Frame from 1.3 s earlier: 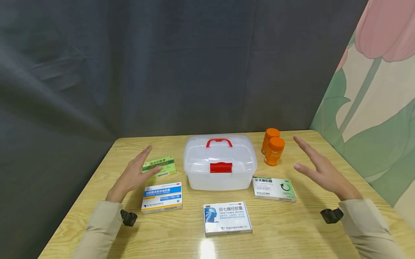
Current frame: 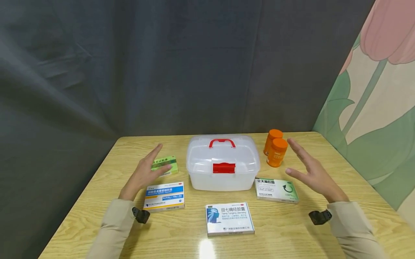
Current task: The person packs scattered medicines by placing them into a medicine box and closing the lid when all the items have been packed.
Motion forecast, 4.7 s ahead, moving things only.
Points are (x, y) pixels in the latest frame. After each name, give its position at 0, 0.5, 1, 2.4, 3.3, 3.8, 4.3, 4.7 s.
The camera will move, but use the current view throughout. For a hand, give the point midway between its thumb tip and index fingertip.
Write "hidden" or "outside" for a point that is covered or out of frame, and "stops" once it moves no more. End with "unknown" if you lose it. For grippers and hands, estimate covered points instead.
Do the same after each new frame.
left hand: (171, 155) (177, 155) (181, 155) (189, 158) (194, 160) stops
right hand: (293, 156) (285, 155) (281, 156) (266, 159) (261, 160) stops

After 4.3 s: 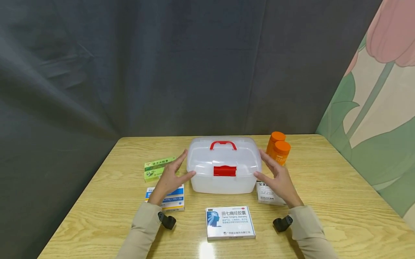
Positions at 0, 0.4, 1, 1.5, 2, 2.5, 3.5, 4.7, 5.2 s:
clear medicine box lid with red handle: (224, 155) (224, 154) (224, 154) (224, 154) (223, 152) (223, 149) (223, 145) (224, 141) (224, 140)
left hand: (195, 162) (196, 161) (195, 161) (196, 160) (195, 157) (195, 155) (194, 150) (195, 144) (195, 142)
right hand: (262, 162) (262, 162) (262, 162) (262, 161) (262, 159) (263, 156) (264, 151) (264, 145) (262, 143)

